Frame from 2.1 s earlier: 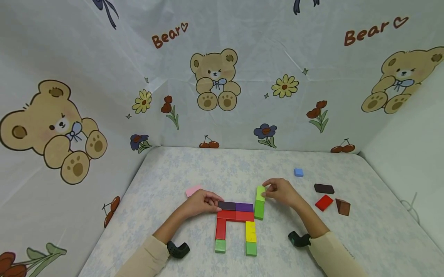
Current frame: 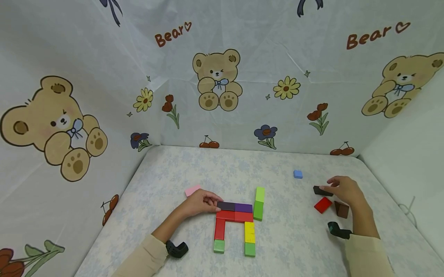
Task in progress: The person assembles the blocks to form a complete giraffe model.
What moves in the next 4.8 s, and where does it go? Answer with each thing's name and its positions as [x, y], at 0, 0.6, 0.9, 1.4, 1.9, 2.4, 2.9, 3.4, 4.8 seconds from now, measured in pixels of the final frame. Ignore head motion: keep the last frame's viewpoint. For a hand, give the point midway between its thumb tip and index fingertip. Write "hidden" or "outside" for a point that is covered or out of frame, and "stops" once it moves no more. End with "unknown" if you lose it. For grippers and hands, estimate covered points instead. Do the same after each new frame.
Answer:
dark brown rectangular block: [323, 191] [317, 189] [312, 190] [310, 189] [301, 182] [286, 179] [273, 178] [269, 176] [263, 180]
right hand: [329, 187] [323, 189] [315, 189] [315, 191] [304, 185] [290, 181] [276, 181] [272, 179] [267, 177]

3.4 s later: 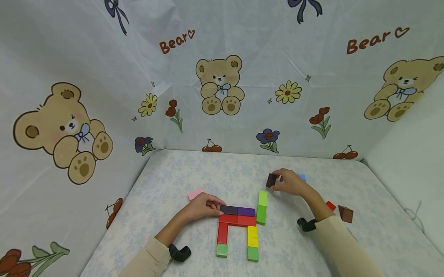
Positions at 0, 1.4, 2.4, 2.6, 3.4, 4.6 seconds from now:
right hand: [274, 182] [269, 181] [268, 183] [268, 183] [292, 181] [324, 198]

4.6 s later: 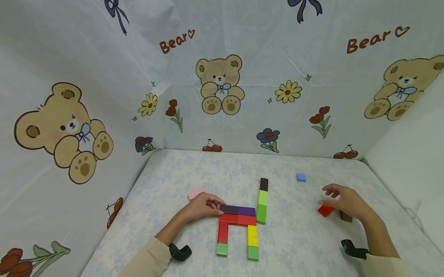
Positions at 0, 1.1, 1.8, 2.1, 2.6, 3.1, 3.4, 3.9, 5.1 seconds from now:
red rectangular block: [325, 210] [326, 207] [312, 201] [302, 196] [290, 185] [277, 175] [274, 171] [272, 169] [267, 172]
right hand: [324, 198] [329, 210] [314, 203] [305, 199] [292, 186] [279, 177] [275, 173] [275, 171] [273, 170]

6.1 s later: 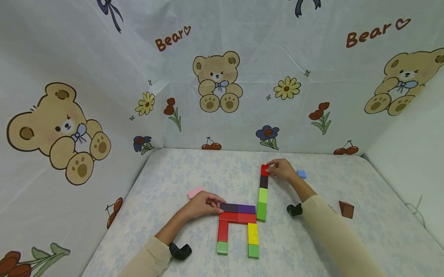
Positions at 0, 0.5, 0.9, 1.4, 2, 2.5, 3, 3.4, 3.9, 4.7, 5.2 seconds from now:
small light blue square block: [302, 175] [302, 175] [302, 175] [302, 175] [302, 175] [301, 175] [301, 175] [300, 175] [299, 176] [288, 173] [278, 169]
right hand: [270, 169] [270, 169] [276, 167] [294, 161] [306, 166] [308, 172] [307, 175] [307, 177] [306, 177] [295, 174] [284, 170]

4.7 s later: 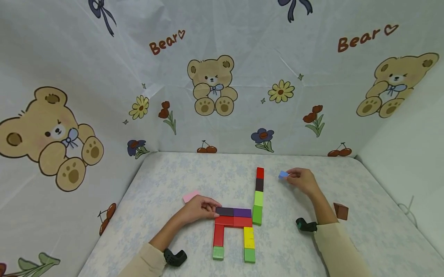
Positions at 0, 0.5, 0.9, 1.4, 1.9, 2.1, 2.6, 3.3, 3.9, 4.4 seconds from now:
small light blue square block: [283, 175] [273, 172] [267, 164] [264, 163] [264, 164] [263, 164] stops
right hand: [290, 176] [280, 173] [272, 166] [270, 163] [271, 164] [270, 164] [267, 164] [267, 166] [277, 161] [292, 166]

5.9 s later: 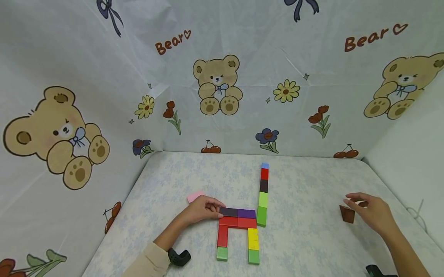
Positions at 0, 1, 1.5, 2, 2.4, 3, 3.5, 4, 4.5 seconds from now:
brown triangular block: [347, 214] [347, 214] [336, 212] [330, 209] [331, 207] [323, 203] [309, 194] [292, 184] [282, 176]
right hand: [350, 199] [351, 210] [342, 210] [335, 207] [336, 208] [330, 205] [316, 196] [298, 185] [288, 177]

